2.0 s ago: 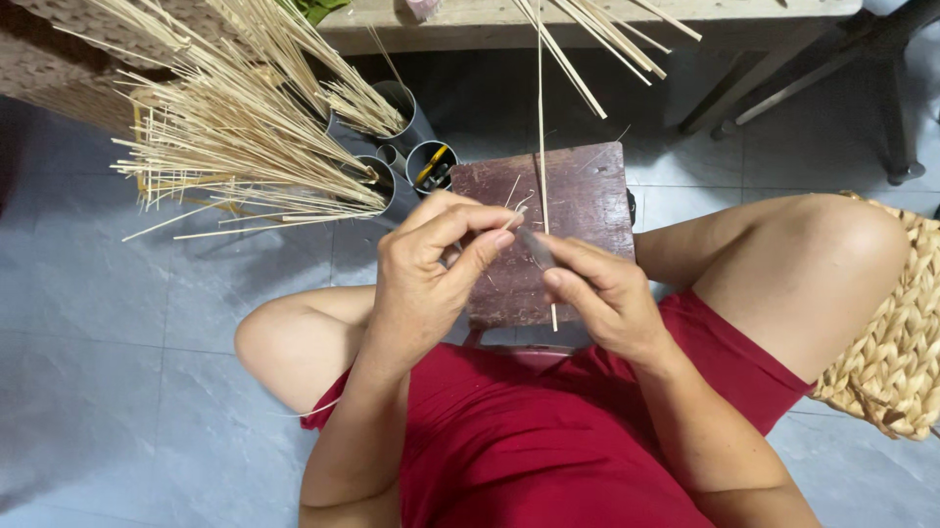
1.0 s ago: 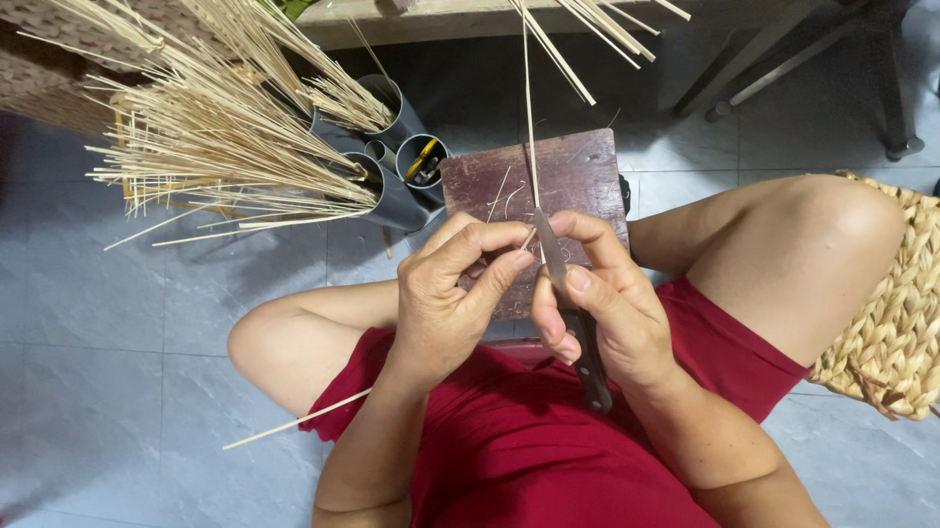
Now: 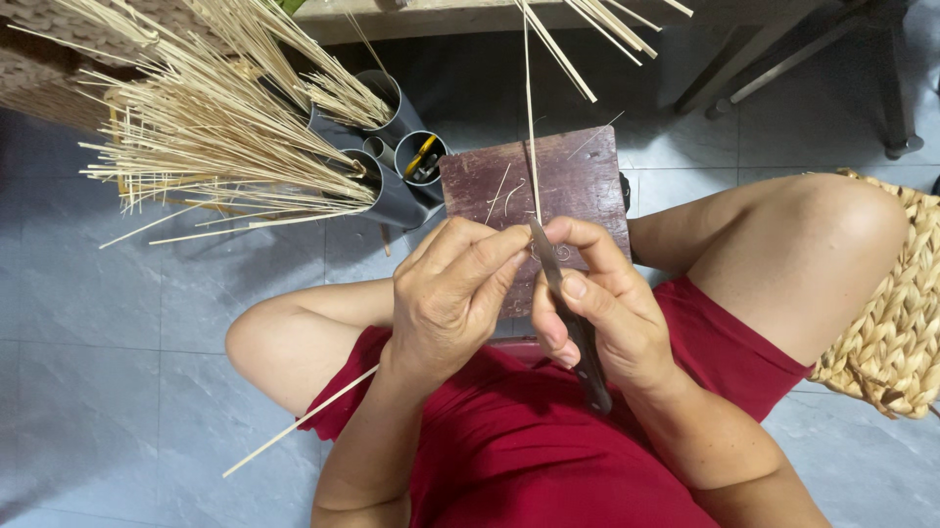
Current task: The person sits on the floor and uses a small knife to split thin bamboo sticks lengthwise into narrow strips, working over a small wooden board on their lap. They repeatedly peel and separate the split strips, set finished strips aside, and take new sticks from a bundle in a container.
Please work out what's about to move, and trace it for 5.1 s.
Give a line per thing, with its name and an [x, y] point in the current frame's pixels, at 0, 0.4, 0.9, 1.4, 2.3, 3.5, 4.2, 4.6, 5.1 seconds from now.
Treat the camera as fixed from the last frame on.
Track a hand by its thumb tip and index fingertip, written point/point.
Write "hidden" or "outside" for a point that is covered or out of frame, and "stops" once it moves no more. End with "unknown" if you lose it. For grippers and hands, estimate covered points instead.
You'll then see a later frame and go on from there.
small dark-handled knife: [568, 311] [569, 309] [570, 310] [566, 302] [603, 317] [586, 268] [514, 304] [510, 302] [526, 287]
long bamboo strip: [374, 370] [381, 364] [372, 377] [359, 387] [507, 141] [510, 81] [473, 133] [439, 131] [354, 117]
thin bamboo sliver: hidden hidden hidden hidden hidden hidden [424, 167] [402, 164] [418, 127]
left hand: [525, 254]/[524, 231] [524, 254]/[525, 231] [524, 255]/[518, 242] [522, 251]/[516, 236] [603, 183]/[582, 177] [598, 167]/[586, 118] [457, 56]/[471, 59] [414, 37]/[430, 45] outside/[188, 5]
right hand: [573, 280]/[543, 232] [573, 276]/[544, 235] [575, 272]/[541, 231] [571, 267]/[541, 228] [568, 228]/[560, 210] [550, 209]/[547, 212] [480, 269]/[470, 267] [469, 266]/[463, 265] [497, 223]/[479, 224]

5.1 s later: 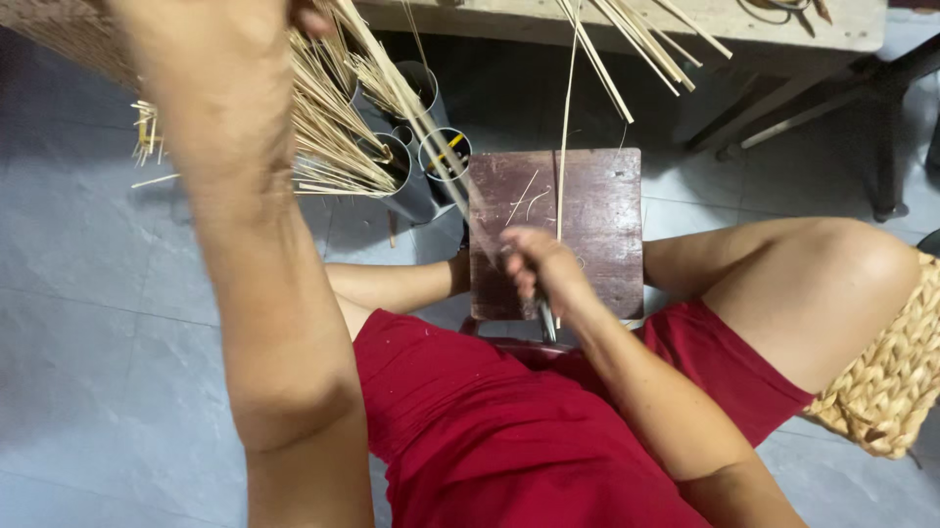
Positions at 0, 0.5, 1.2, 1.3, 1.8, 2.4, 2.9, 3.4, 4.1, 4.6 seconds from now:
small dark-handled knife: [535, 293] [549, 269] [543, 288] [542, 290] [539, 303] [544, 285] [550, 267] [601, 247] [648, 242] [638, 244]
long bamboo strip: [404, 100] [491, 101] [472, 128] [464, 98] [454, 136] [476, 156] [589, 174] [608, 191] [616, 197] [580, 189]
thin bamboo sliver: [483, 114] [496, 88] [616, 82] stops
left hand: outside [503, 103]/[501, 89] [487, 131]/[485, 107] [486, 127]/[483, 104] [454, 102]/[448, 73] [489, 188]/[496, 165] [517, 269]/[526, 258] [490, 295]/[507, 283] [449, 314]/[464, 298] [451, 309]/[465, 290]
right hand: [516, 228]/[497, 227] [510, 234]/[509, 233] [585, 185]/[583, 166] [524, 233]/[516, 212] [488, 249]/[489, 262] [560, 216]/[530, 205] [541, 265]/[524, 230] [583, 231]/[573, 203] [645, 204]/[640, 176] [634, 204]/[653, 151]

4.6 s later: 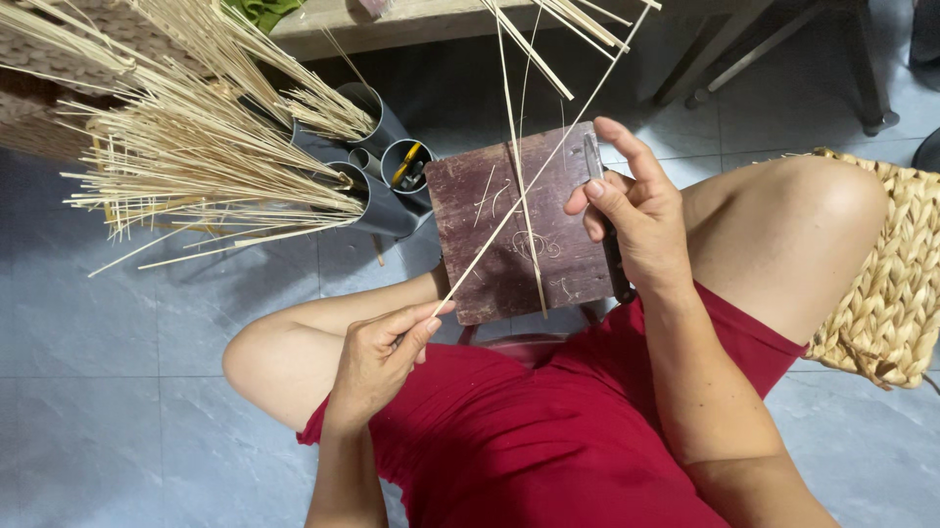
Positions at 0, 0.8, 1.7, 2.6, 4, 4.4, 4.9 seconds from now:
small dark-handled knife: [605, 220] [626, 212] [581, 234] [578, 228] [594, 223] [664, 202] [621, 237]
long bamboo strip: [538, 176] [532, 173] [546, 173] [550, 167] [567, 178] [532, 226] [489, 162]
left hand: [435, 322]/[447, 300] [432, 325]/[444, 303] [441, 322]/[454, 302] [444, 320]/[457, 302] [427, 328]/[442, 315] [394, 342]/[411, 325] [428, 306]/[441, 293]
right hand: [591, 182]/[601, 123] [628, 164]/[633, 141] [567, 201]/[569, 149] [566, 198]/[567, 158] [579, 190]/[571, 163] [655, 156]/[651, 128] [604, 196]/[591, 157]

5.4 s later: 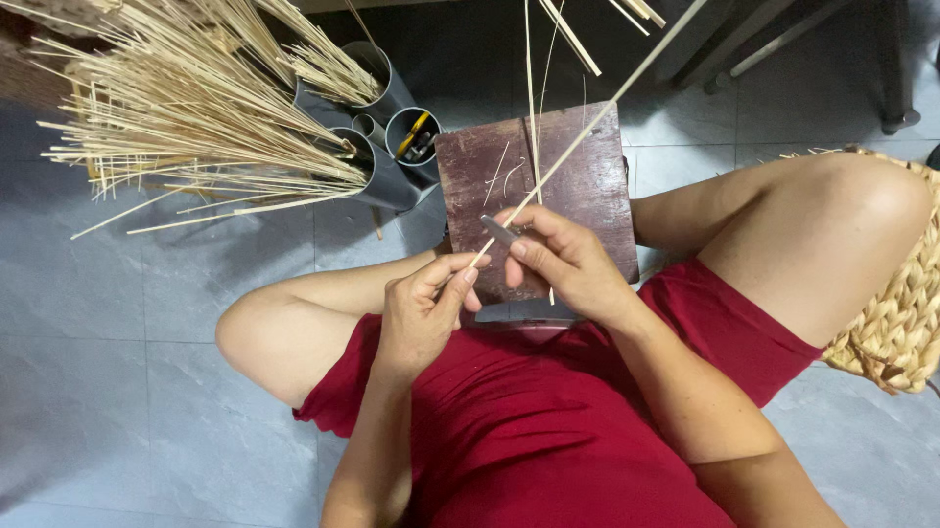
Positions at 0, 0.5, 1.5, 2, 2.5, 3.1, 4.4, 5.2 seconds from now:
small dark-handled knife: [523, 249] [621, 218] [519, 253] [608, 224] [553, 250] [561, 253] [519, 257] [579, 236]
long bamboo strip: [566, 155] [595, 165] [565, 157] [588, 168] [566, 162] [575, 164] [559, 152] [591, 155]
left hand: [473, 274]/[486, 259] [454, 291]/[468, 278] [475, 268]/[480, 258] [464, 287]/[469, 277] [465, 285]/[470, 275] [466, 290]/[472, 278] [480, 262]/[489, 253] [476, 268]/[485, 257]
right hand: [518, 245]/[498, 224] [614, 173]/[598, 152] [515, 246]/[495, 227] [590, 183]/[574, 170] [537, 228]/[514, 207] [555, 222]/[533, 199] [510, 250]/[489, 228] [561, 213]/[539, 189]

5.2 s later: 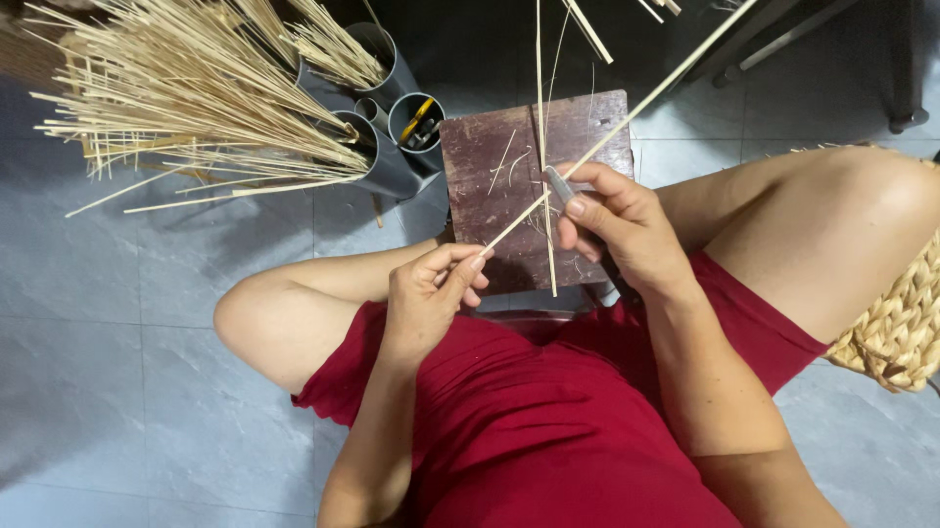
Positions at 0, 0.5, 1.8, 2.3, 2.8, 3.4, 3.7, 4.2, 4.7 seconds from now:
small dark-handled knife: [585, 227] [558, 238] [544, 236] [504, 255] [558, 239] [613, 204] [566, 220] [570, 224] [637, 201]
long bamboo strip: [599, 145] [594, 142] [572, 147] [564, 144] [573, 148] [610, 138] [588, 141] [594, 135] [618, 142]
left hand: [479, 258]/[489, 247] [488, 254]/[498, 247] [484, 249]/[493, 248] [479, 247]/[487, 250] [475, 258]/[486, 258] [454, 279]/[465, 279] [433, 286]/[445, 285] [451, 268]/[449, 235] [449, 279]/[460, 270]
right hand: [567, 203]/[546, 179] [545, 215]/[526, 192] [534, 222]/[511, 204] [505, 249]/[484, 229] [539, 221]/[522, 194] [602, 170]/[589, 146] [553, 196]/[539, 174] [557, 198]/[539, 176] [633, 157]/[619, 135]

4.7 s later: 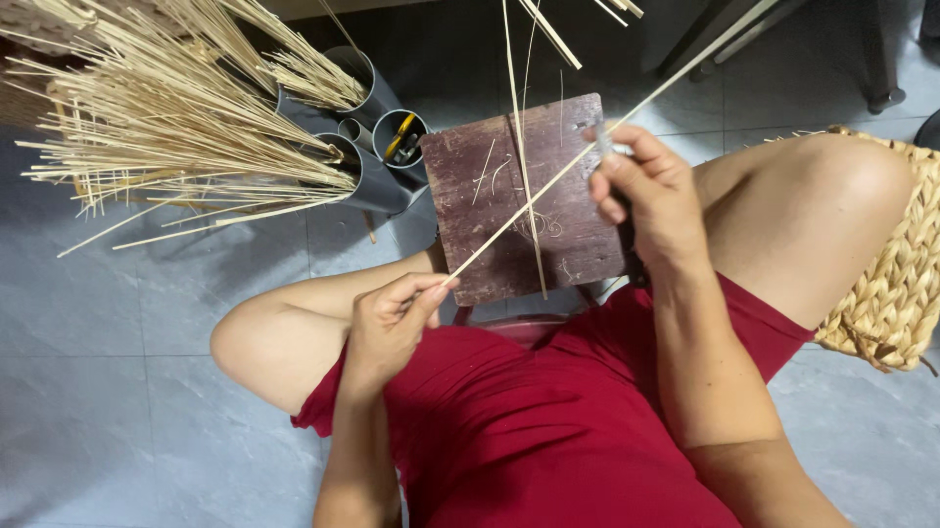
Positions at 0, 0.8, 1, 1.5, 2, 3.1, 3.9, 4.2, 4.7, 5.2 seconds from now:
small dark-handled knife: [618, 199] [544, 228] [542, 228] [575, 227] [566, 241] [568, 244] [587, 236] [679, 232] [693, 229] [570, 257]
long bamboo strip: [595, 144] [513, 144] [535, 142] [538, 153] [496, 144] [360, 163] [397, 197] [518, 214] [592, 221] [546, 216]
left hand: [441, 289]/[451, 280] [418, 290]/[425, 277] [427, 292]/[434, 277] [428, 296]/[436, 284] [426, 282]/[435, 268] [389, 232]/[392, 214] [458, 273]/[462, 253] [427, 282]/[418, 251] [542, 257]/[544, 249] [443, 315]/[449, 314]
right hand: [611, 157]/[596, 136] [531, 214]/[533, 143] [532, 209]/[536, 148] [558, 195]/[548, 155] [550, 210]/[543, 148] [551, 203]/[528, 185] [573, 200]/[552, 171] [690, 206]/[664, 173] [704, 175]/[700, 137] [557, 236]/[540, 209]

